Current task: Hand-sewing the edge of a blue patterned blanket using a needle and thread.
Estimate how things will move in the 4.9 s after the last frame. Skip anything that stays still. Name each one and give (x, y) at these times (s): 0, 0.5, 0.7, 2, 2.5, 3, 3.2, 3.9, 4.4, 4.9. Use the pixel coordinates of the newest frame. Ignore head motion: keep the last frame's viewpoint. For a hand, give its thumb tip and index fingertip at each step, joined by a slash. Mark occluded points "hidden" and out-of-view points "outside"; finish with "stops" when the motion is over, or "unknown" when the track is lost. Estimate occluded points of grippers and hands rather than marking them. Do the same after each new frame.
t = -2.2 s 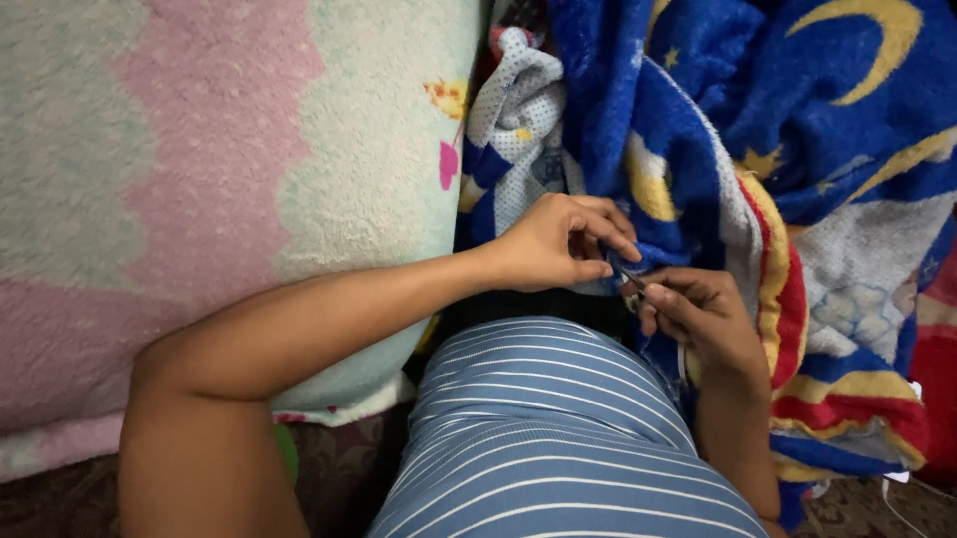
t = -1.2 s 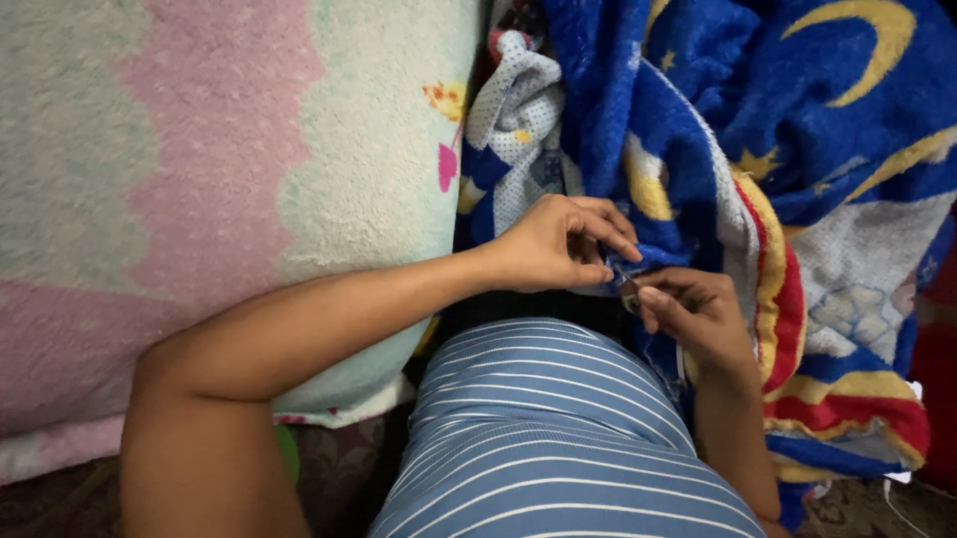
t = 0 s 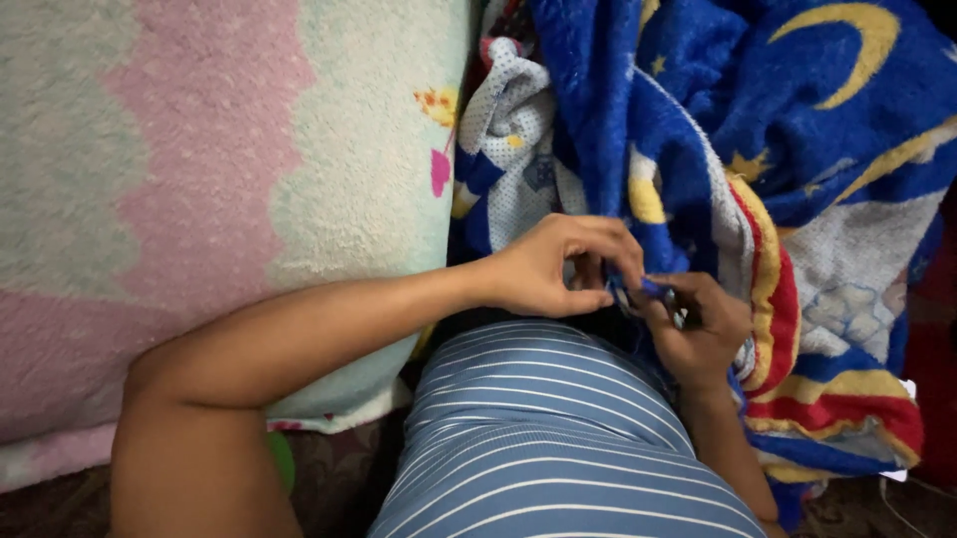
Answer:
small metal thread snips: (658, 306) (656, 320) (664, 311) (623, 289) (621, 285) (626, 282) (635, 290) (640, 294) (627, 286) (624, 289)
left hand: (609, 297)/(636, 281) (595, 280)/(603, 286) (598, 280)/(612, 285) (598, 262)/(619, 257) (598, 264)/(619, 260) (598, 262)/(619, 253) (601, 264)/(622, 249) (610, 270)/(635, 248) (608, 273)/(632, 251) (608, 278)/(635, 252)
right hand: (637, 293)/(650, 280) (632, 296)/(638, 288) (633, 293)/(645, 284) (640, 291)/(618, 266) (631, 288)/(614, 272) (646, 283)/(622, 269) (652, 281)/(625, 274) (654, 284)/(633, 287) stops

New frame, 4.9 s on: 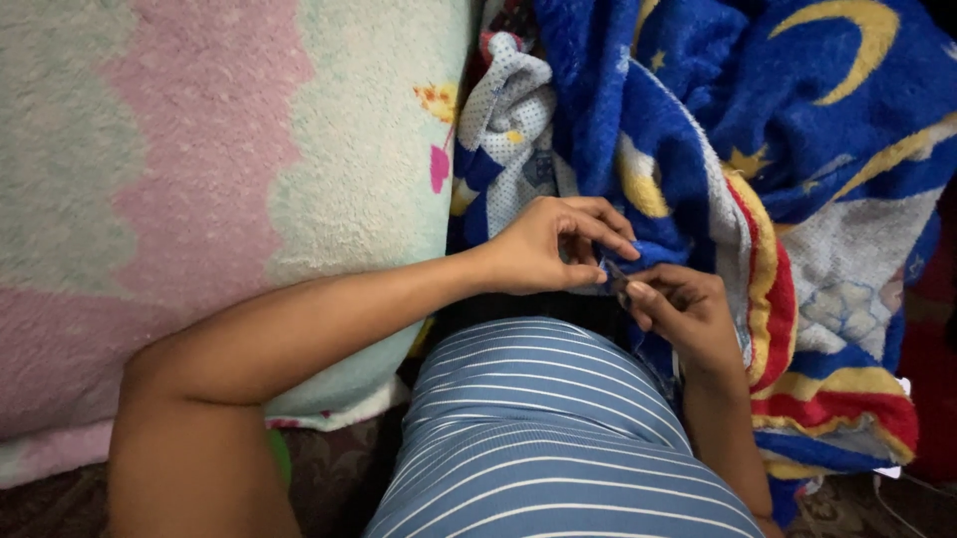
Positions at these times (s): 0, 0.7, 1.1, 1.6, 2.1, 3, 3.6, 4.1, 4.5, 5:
small metal thread snips: (622, 287) (658, 298) (642, 312) (638, 313) (668, 303) (638, 291) (626, 281) (634, 289) (639, 290) (628, 287)
left hand: (606, 275)/(633, 249) (602, 291)/(626, 281) (603, 277)/(624, 255) (596, 271)/(605, 265) (591, 274)/(611, 280) (606, 266)/(630, 243) (606, 273)/(632, 248) (609, 273)/(638, 240) stops
right hand: (636, 284)/(624, 287) (630, 293)/(649, 280) (614, 303)/(631, 292) (610, 301)/(633, 290) (638, 287)/(661, 271) (656, 281)/(637, 287) (639, 281)/(627, 287) (652, 288)/(634, 286) (653, 279)/(632, 284) (640, 280)/(627, 286)

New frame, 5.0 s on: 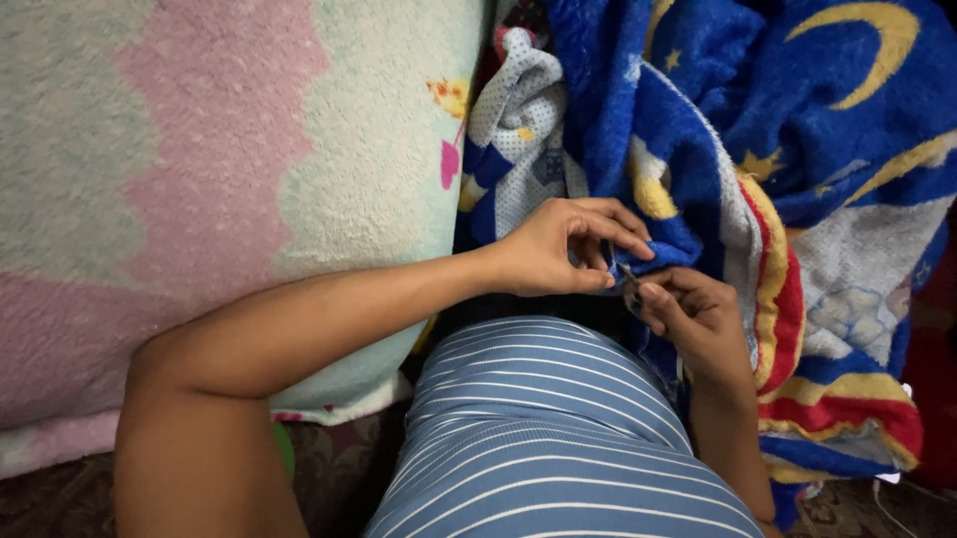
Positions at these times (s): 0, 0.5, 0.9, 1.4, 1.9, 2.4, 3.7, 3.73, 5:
small metal thread snips: (632, 288) (696, 301) (669, 310) (669, 319) (679, 332) (637, 288) (624, 280) (624, 280) (684, 322)
left hand: (614, 279)/(647, 249) (609, 290)/(648, 263) (610, 287)/(627, 267) (600, 277)/(610, 284) (606, 269)/(624, 264) (611, 265)/(638, 251) (612, 270)/(639, 249) (612, 270)/(639, 250) (603, 284)/(615, 295)
right hand: (645, 282)/(632, 288) (652, 315)/(702, 323) (631, 300)/(642, 284) (637, 302)/(650, 292) (708, 318)/(674, 283) (658, 282)/(627, 282) (638, 284)/(625, 280) (638, 284)/(625, 280) (644, 298)/(654, 292)

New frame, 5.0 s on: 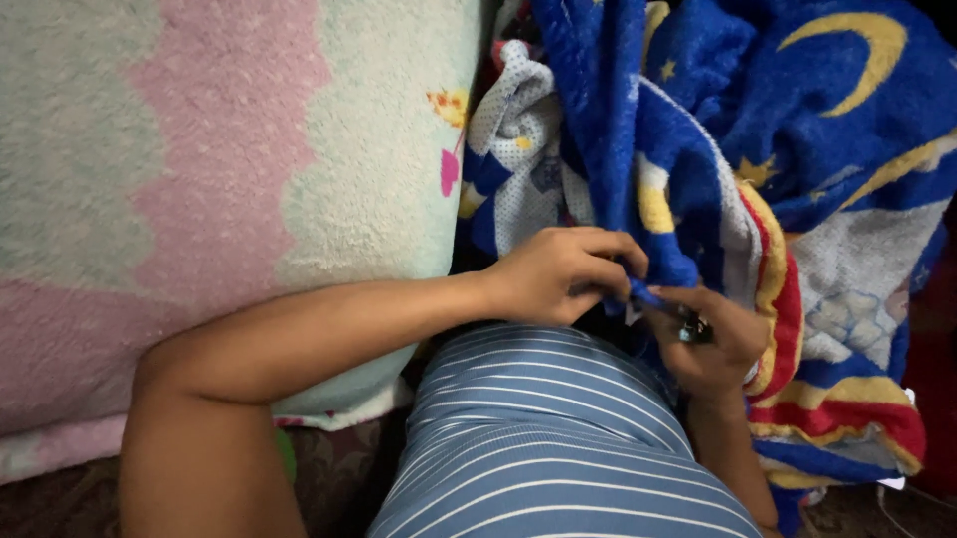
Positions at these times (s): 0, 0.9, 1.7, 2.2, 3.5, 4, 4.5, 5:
blue patterned blanket: (730, 217) (729, 216) (732, 218) (732, 217) (730, 218) (744, 223) (768, 228) (780, 221)
small metal thread snips: (685, 324) (636, 293) (631, 291) (643, 297) (629, 293) (679, 325) (659, 326) (700, 354)
left hand: (603, 287)/(615, 297) (615, 271)/(635, 252) (615, 276)/(639, 257) (615, 278)/(644, 252) (614, 283)/(645, 256) (630, 315)/(651, 300) (633, 276)/(629, 268) (603, 310)/(625, 315)
right hand: (645, 300)/(655, 295) (658, 294)/(634, 281) (647, 294)/(633, 287) (659, 292)/(639, 288) (642, 296)/(633, 297) (643, 304)/(657, 284) (661, 313)/(666, 296) (704, 337)/(696, 317)

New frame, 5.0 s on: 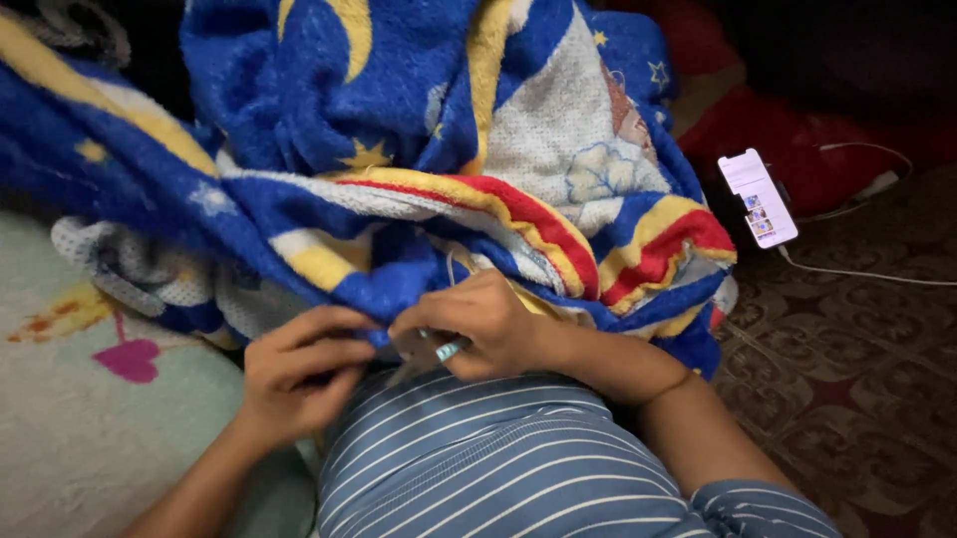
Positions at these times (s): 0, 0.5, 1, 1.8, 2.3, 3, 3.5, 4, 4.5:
blue patterned blanket: (419, 182) (405, 191) (388, 219) (367, 236) (361, 236) (351, 237) (354, 235) (368, 229) (367, 227)
small metal thread snips: (431, 356) (427, 327) (389, 334) (381, 334) (386, 329) (389, 324) (385, 325) (429, 314) (423, 340)
left hand: (359, 363)/(373, 357) (352, 330)/(354, 315) (344, 342)/(344, 316) (340, 348)/(337, 318) (340, 349)/(334, 311) (336, 350)/(333, 315) (338, 350)/(337, 313) (343, 369)/(344, 352) (326, 347)/(315, 352)
right hand: (427, 335)/(398, 332) (406, 348)/(388, 311) (403, 325)/(382, 328) (389, 327)/(373, 325) (398, 327)/(381, 323) (399, 321)/(388, 318) (397, 324)/(385, 320) (393, 316)/(388, 292) (393, 331)/(394, 323)

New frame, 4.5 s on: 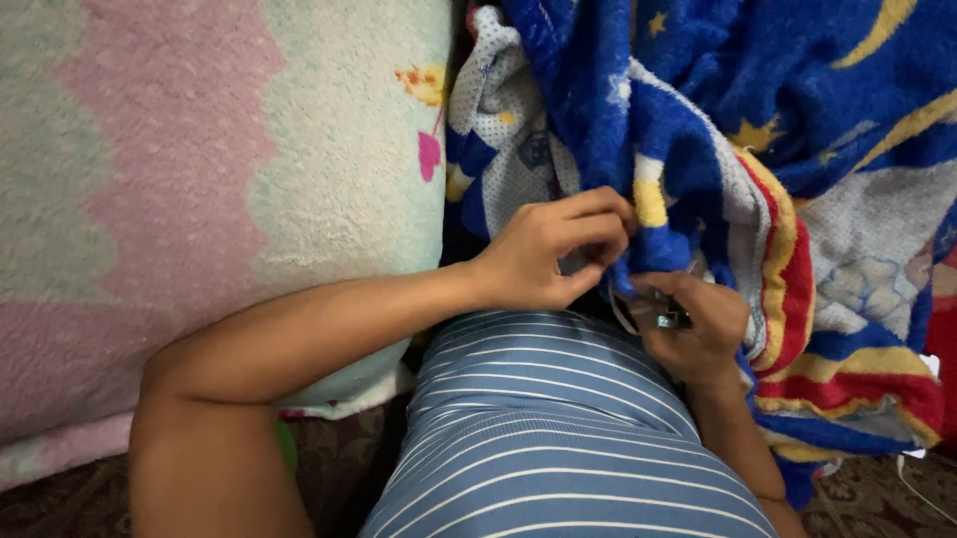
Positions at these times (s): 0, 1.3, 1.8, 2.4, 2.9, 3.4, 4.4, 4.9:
small metal thread snips: (658, 314) (633, 271) (629, 272) (639, 282) (633, 275) stops
left hand: (607, 263)/(613, 261) (608, 255)/(634, 233) (606, 261)/(637, 243) (608, 260)/(642, 237) (608, 265)/(645, 242) (608, 265)/(644, 239) (605, 272)/(651, 245) (604, 274)/(650, 244)
right hand: (635, 288)/(641, 282) (656, 275)/(631, 272) (642, 277)/(630, 272) (653, 289)/(637, 282) (646, 276)/(629, 273) (640, 275)/(629, 277) (642, 280)/(635, 302) (640, 282)/(632, 298)

